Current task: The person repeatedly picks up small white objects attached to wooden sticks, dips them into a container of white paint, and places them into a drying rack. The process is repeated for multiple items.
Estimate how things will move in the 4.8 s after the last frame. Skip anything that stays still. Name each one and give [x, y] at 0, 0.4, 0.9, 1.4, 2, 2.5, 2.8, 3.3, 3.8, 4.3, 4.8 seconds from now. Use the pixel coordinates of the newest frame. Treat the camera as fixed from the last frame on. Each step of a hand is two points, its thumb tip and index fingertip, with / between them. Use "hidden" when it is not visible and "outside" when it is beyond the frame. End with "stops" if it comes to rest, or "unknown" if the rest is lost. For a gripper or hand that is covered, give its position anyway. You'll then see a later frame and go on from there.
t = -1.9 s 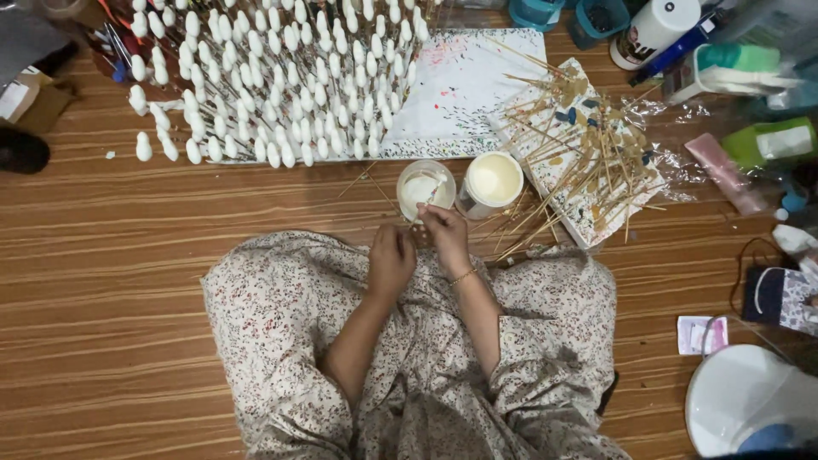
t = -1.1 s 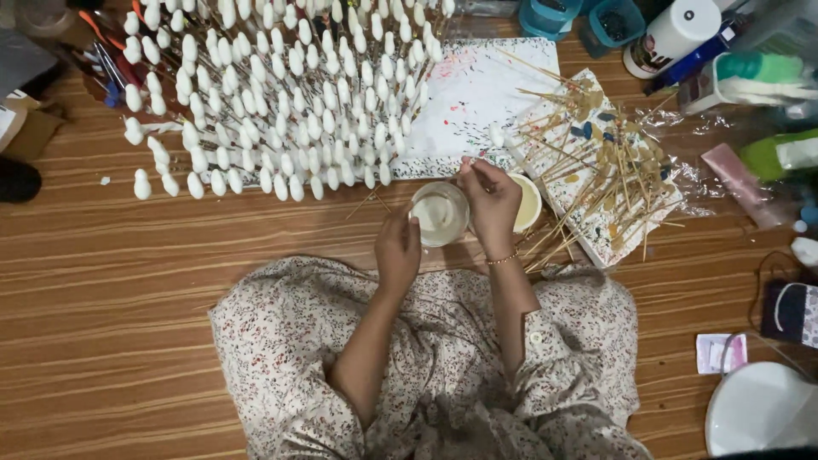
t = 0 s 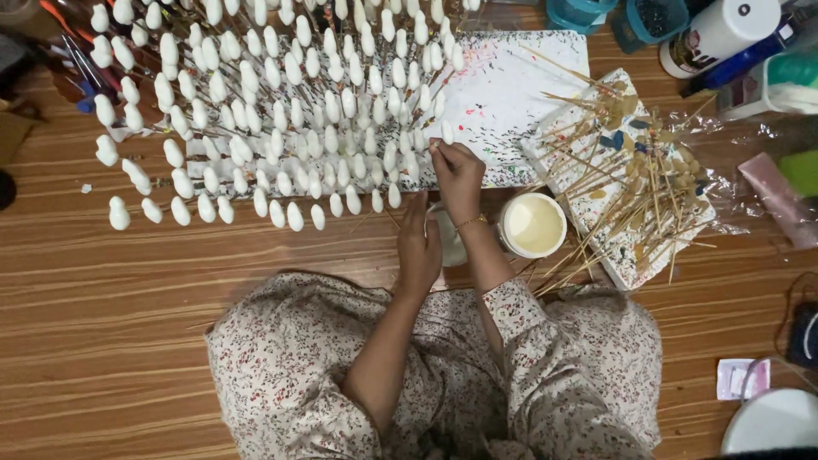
paint-marked wooden stick with oval tip: hidden hidden hidden hidden [585, 167] [587, 174] [615, 179] [566, 218] [524, 233] [525, 237] [526, 242]
left hand: [431, 219]/[427, 193] [432, 219]/[427, 194] [433, 216]/[428, 190] [451, 218]/[451, 192] [551, 149]/[552, 143] [555, 147]/[555, 143] [580, 196]/[580, 185] [547, 234]/[541, 228] [497, 241]/[492, 241] [513, 219]/[508, 225] [522, 224]/[524, 230]
right hand: [432, 148]/[431, 141] [433, 146]/[431, 141] [431, 151]/[432, 145] [528, 198]/[539, 178] [587, 206]/[602, 190] [611, 204]/[624, 187] [646, 197]/[666, 183] [602, 212]/[630, 184] [585, 202]/[609, 176] [582, 201]/[602, 178] [577, 204]/[597, 181]

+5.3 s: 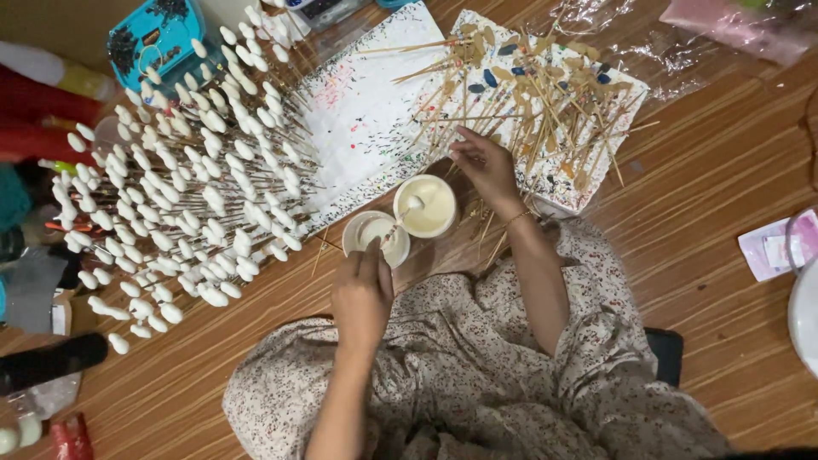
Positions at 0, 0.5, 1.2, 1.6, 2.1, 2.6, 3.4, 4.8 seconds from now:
paint-marked wooden stick with oval tip: [397, 222] [408, 225] [396, 228] [403, 222] [407, 223] [411, 223] [411, 246] hidden
left hand: [378, 259]/[378, 243] [394, 258]/[394, 247] [377, 265]/[378, 252] [389, 258]/[389, 245] [394, 258]/[394, 244] [392, 258]/[396, 244] [386, 271]/[397, 269] [381, 246]/[385, 252]

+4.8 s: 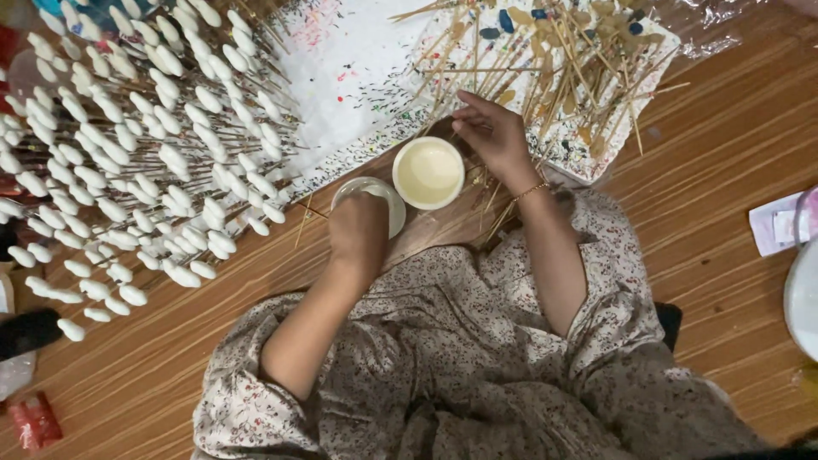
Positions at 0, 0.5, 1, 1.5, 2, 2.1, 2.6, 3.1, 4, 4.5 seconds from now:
left hand: [362, 216]/[366, 223] [380, 202]/[374, 215] [390, 206]/[370, 212] [389, 204]/[385, 213] [373, 268]/[357, 243] [369, 275]/[364, 252] [362, 262]/[348, 240] [364, 262]/[346, 239] [366, 270]/[357, 249] [372, 260]/[369, 252]
right hand: [455, 125]/[462, 90] [452, 131]/[457, 96] [457, 131]/[459, 97] [467, 131]/[466, 99] [478, 145]/[486, 112] [468, 153]/[473, 122] [408, 235]/[404, 210] [410, 239]/[405, 214] [389, 238]/[388, 221] [369, 234]/[375, 222]

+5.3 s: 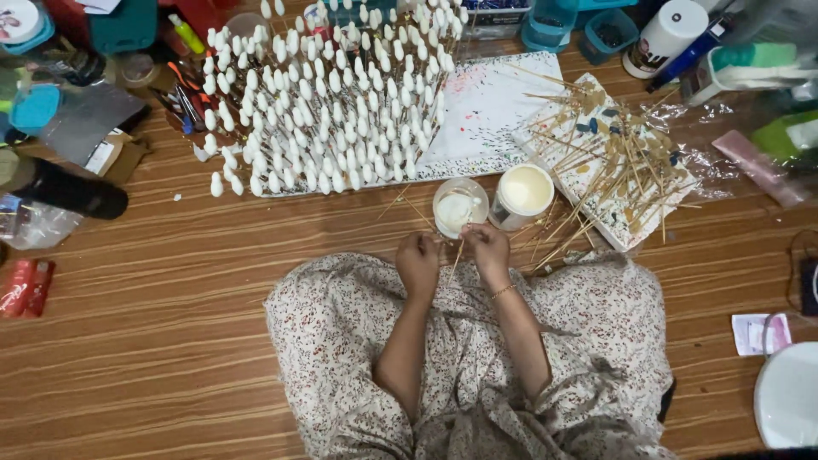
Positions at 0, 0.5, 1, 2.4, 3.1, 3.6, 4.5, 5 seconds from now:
paint-marked wooden stick with oval tip: [464, 236] [461, 227] [463, 230] [475, 221] [451, 165] [446, 168] stops
left hand: [427, 239]/[428, 239] [421, 237]/[423, 234] [419, 238]/[424, 233] [424, 237]/[429, 235] [417, 225]/[422, 223] stops
right hand: [464, 234]/[464, 229] [456, 245]/[460, 238] [461, 243]/[468, 235] [471, 228]/[474, 220] [444, 171]/[443, 166] [441, 172]/[438, 170] [435, 174]/[431, 176] [442, 175]/[440, 171]

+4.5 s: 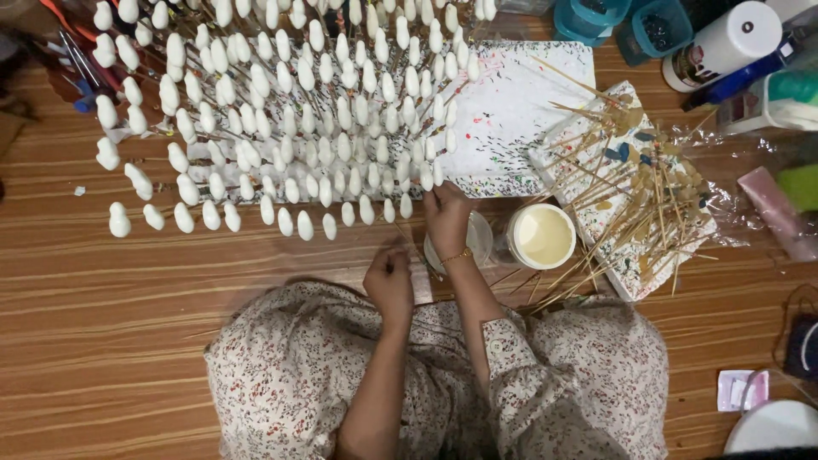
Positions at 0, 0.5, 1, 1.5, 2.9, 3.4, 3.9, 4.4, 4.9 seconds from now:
dark wooden stick with oval tip: hidden hidden hidden hidden [722, 252] [657, 246] [605, 246] hidden hidden
left hand: [401, 253]/[407, 250] [401, 252]/[409, 247] [410, 257]/[411, 252] [675, 267]/[663, 265] [725, 240]/[729, 228] [651, 258]/[634, 257] [576, 261]/[576, 253] [536, 227]/[530, 231] [547, 228]/[542, 239]
right hand: [426, 190]/[421, 191] [433, 189]/[431, 183] [544, 245]/[551, 223] [693, 251]/[710, 238] [781, 243]/[804, 227] [702, 241]/[758, 214] [666, 230]/[692, 204] [650, 230]/[678, 209] [645, 230]/[673, 208]

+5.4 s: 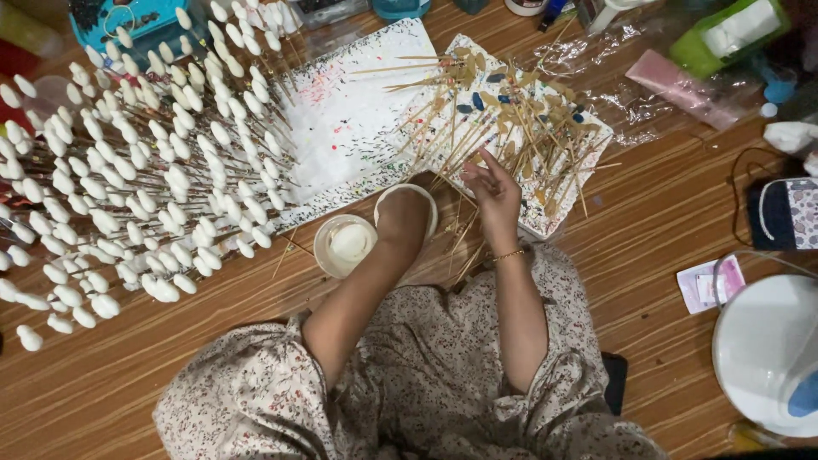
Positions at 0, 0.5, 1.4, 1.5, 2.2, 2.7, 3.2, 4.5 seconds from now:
dark wooden stick with oval tip: hidden [389, 223] [395, 229] [388, 229] [392, 221] [385, 226] [398, 230] [392, 262]
left hand: [409, 206]/[410, 214] [372, 255]/[371, 243] [376, 258]/[374, 254] [367, 260]/[369, 255] [371, 254]/[372, 250] [365, 258]/[367, 247] [376, 259]/[375, 251] [368, 284]/[377, 285]

